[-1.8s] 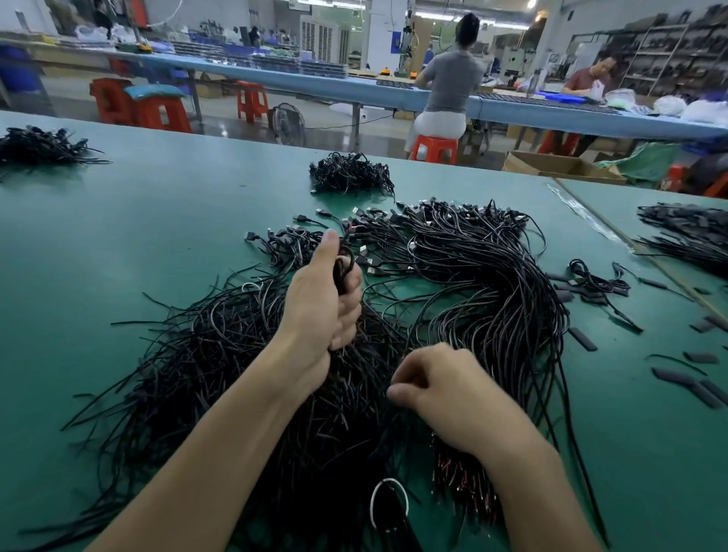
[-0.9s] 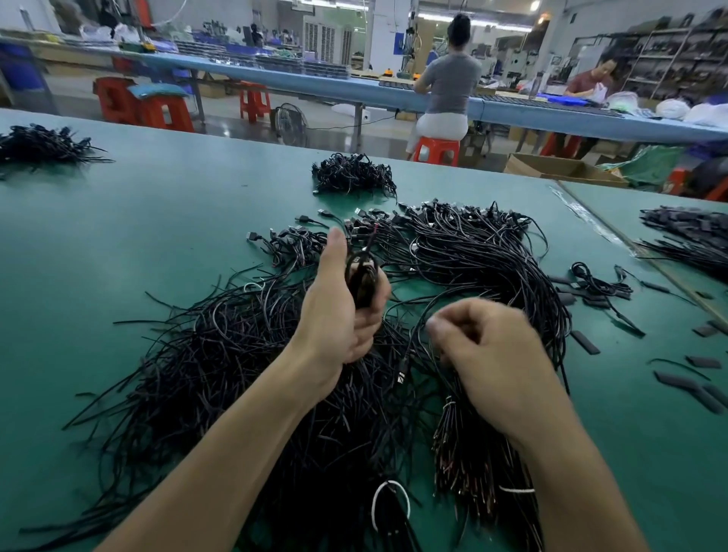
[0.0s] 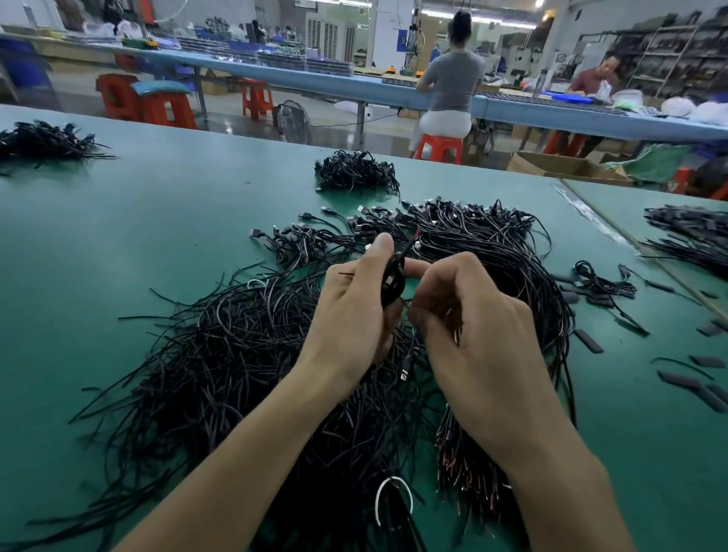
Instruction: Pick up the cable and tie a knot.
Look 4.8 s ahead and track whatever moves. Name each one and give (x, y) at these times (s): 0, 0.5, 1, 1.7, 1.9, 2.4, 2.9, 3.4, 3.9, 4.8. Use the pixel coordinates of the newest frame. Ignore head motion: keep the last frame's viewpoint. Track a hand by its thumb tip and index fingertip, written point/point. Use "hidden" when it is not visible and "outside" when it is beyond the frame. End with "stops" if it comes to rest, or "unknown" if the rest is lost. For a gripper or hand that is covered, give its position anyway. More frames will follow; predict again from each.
black USB cable: (392, 285) (385, 339) (406, 334) (418, 350) (425, 344) (418, 350) (432, 304) (438, 265) (431, 301) (446, 313)
left hand: (386, 234)/(425, 292) (415, 298)/(403, 337) (446, 373)/(435, 403) (441, 382)/(456, 381) (449, 371)/(447, 377) (447, 376)/(439, 378) (453, 314)/(452, 297) (441, 283)/(441, 260) (453, 284)/(433, 280) (444, 298)/(452, 282)
right hand: (414, 310)/(416, 305) (393, 320)/(379, 320) (406, 318)/(405, 309) (418, 328)/(398, 330) (421, 321)/(413, 300) (414, 338)/(410, 332) (456, 283)/(454, 284) (451, 270)/(439, 280) (447, 282)/(437, 297) (435, 289)/(428, 287)

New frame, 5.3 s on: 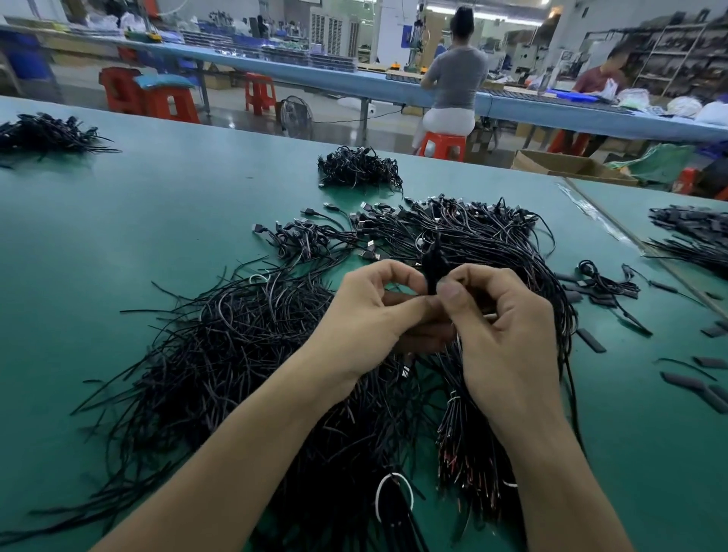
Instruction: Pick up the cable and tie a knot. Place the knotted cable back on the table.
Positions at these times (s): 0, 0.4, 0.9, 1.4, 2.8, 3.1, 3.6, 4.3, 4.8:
black USB cable: (432, 273) (413, 284) (334, 200) (290, 212) stops
black USB cable: hidden hidden hidden (432, 332) (412, 312) (399, 355) (456, 360) (370, 282) (415, 299)
left hand: (441, 301)/(427, 294) (435, 300)/(419, 270) (349, 226)/(336, 201) (430, 318)/(419, 320) (367, 212)/(384, 253) (373, 251)/(389, 277) (467, 386)/(443, 403) (336, 212)/(347, 251) (395, 256)/(383, 272)
right hand: (440, 281)/(438, 281) (423, 298)/(415, 297) (459, 319)/(449, 315) (446, 352)/(437, 329) (430, 326)/(417, 345) (435, 359)/(423, 381) (470, 329)/(467, 308) (484, 337)/(457, 329) (445, 269)/(400, 325)

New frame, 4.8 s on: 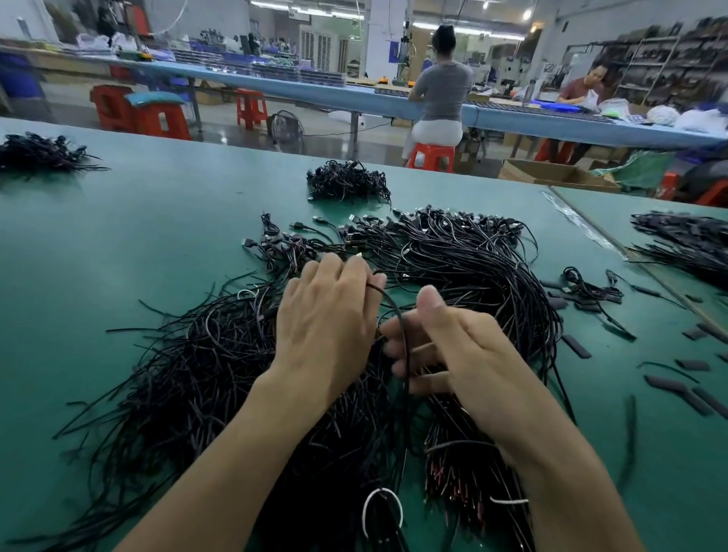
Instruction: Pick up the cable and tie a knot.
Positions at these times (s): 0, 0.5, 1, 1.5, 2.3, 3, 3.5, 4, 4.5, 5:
black USB cable: (396, 313) (438, 314) (379, 331) (412, 335) (412, 355) (413, 355) (395, 348) (401, 345) (365, 304) (339, 267)
left hand: (376, 270)/(365, 286) (454, 322)/(409, 391) (376, 253)/(424, 266) (436, 279)/(426, 373) (439, 294)/(428, 379) (430, 294)/(431, 361) (429, 292)/(378, 356) (428, 298)/(459, 318) (369, 242)/(385, 305) (320, 223)/(348, 292)
right hand: (420, 284)/(380, 340) (463, 288)/(449, 291) (388, 344)/(384, 375) (438, 299)/(430, 308) (420, 318)/(433, 322) (414, 332)/(417, 350) (424, 327)/(439, 322) (410, 311)/(425, 316) (412, 310)/(415, 299) (358, 387)/(363, 388)

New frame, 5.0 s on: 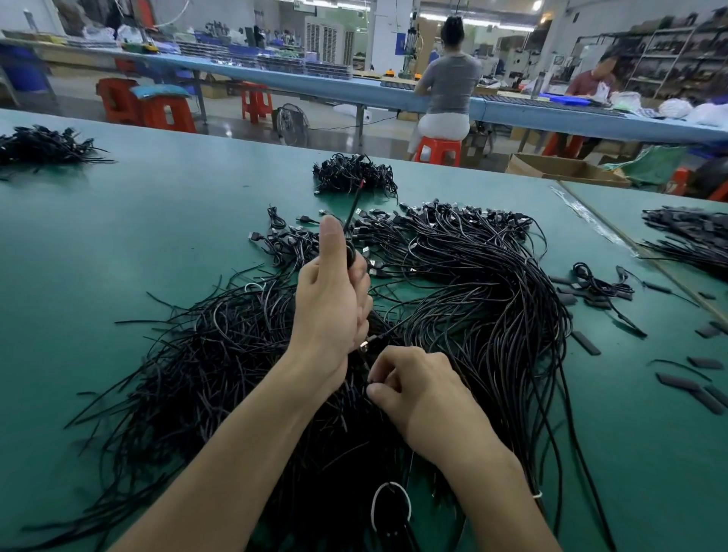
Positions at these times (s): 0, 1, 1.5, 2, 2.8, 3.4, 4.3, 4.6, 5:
black USB cable: (350, 259) (378, 254) (389, 254) (452, 312) (411, 283) (397, 340) (421, 337) (450, 275) (425, 285)
left hand: (332, 214)/(359, 285) (363, 216)/(401, 278) (373, 218)/(413, 264) (451, 271)/(465, 325) (386, 225)/(457, 252) (418, 294)/(406, 350) (450, 347)/(461, 330) (462, 303)/(442, 280) (395, 260)/(416, 236)
right hand: (366, 380)/(372, 382) (366, 367)/(381, 372) (382, 333)/(380, 333) (457, 267)/(463, 256) (424, 293)/(425, 290) (404, 315)/(399, 320) (437, 308)/(434, 310) (460, 276)/(456, 281) (431, 291)/(426, 301)

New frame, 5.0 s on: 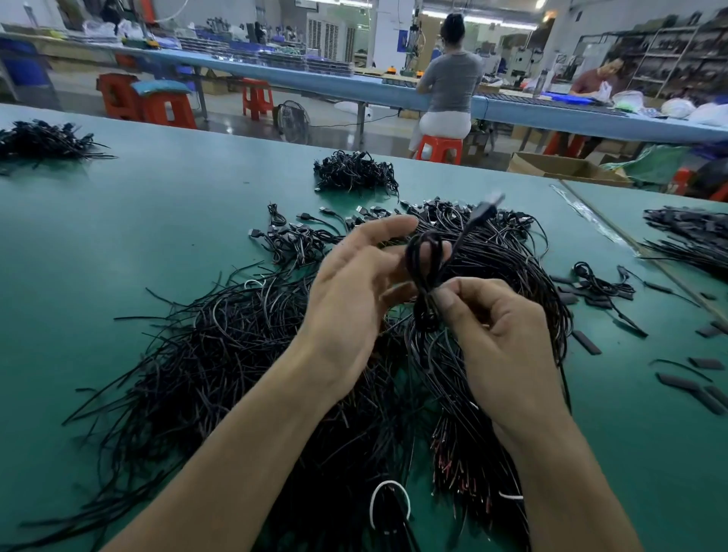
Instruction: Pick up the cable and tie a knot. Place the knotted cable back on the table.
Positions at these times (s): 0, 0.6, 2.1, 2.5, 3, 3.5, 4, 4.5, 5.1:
black USB cable: (427, 282) (480, 267) (475, 270) (419, 299) (374, 296) (338, 268) stops
black USB cable: hidden hidden hidden hidden hidden hidden (418, 338) (407, 327) (436, 266)
left hand: (397, 257)/(419, 233) (441, 284)/(476, 297) (411, 241)/(470, 300) (429, 284)/(422, 304) (383, 305)/(388, 312) (334, 288)/(341, 241) (402, 321)/(415, 317) (412, 333)/(440, 317) (399, 263)/(386, 279)
right hand: (432, 288)/(427, 298) (472, 267)/(473, 270) (454, 283)/(457, 274) (428, 298)/(428, 290) (406, 325)/(406, 312) (409, 370)/(423, 341) (434, 354)/(437, 365) (409, 326)/(404, 340) (496, 271)/(509, 296)

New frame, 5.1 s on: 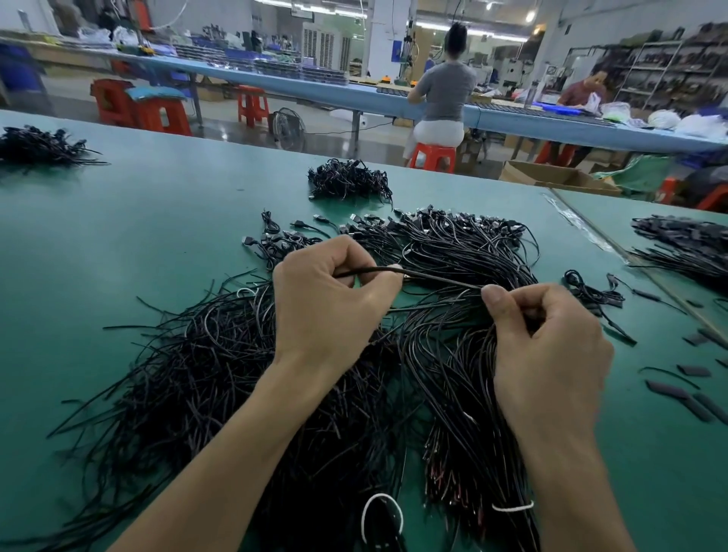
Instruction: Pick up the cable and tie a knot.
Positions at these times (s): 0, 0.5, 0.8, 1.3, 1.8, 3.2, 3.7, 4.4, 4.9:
black USB cable: (427, 277) (415, 340) (420, 294) (381, 279) (432, 278) (372, 305) (415, 345) (406, 333) (382, 365)
left hand: (390, 273)/(377, 289) (409, 328)/(380, 340) (417, 296)/(384, 321) (379, 278)/(361, 311) (427, 298)/(380, 334) (404, 240)/(406, 306) (437, 291)/(435, 378) (422, 300)/(419, 347) (436, 301)/(382, 354)
right hand: (486, 281)/(499, 306) (410, 359)/(392, 321) (454, 294)/(437, 322) (436, 337)/(483, 268) (538, 269)/(508, 285) (433, 305)/(412, 328) (436, 309)/(444, 325) (406, 346)/(402, 365) (415, 325)/(427, 337)

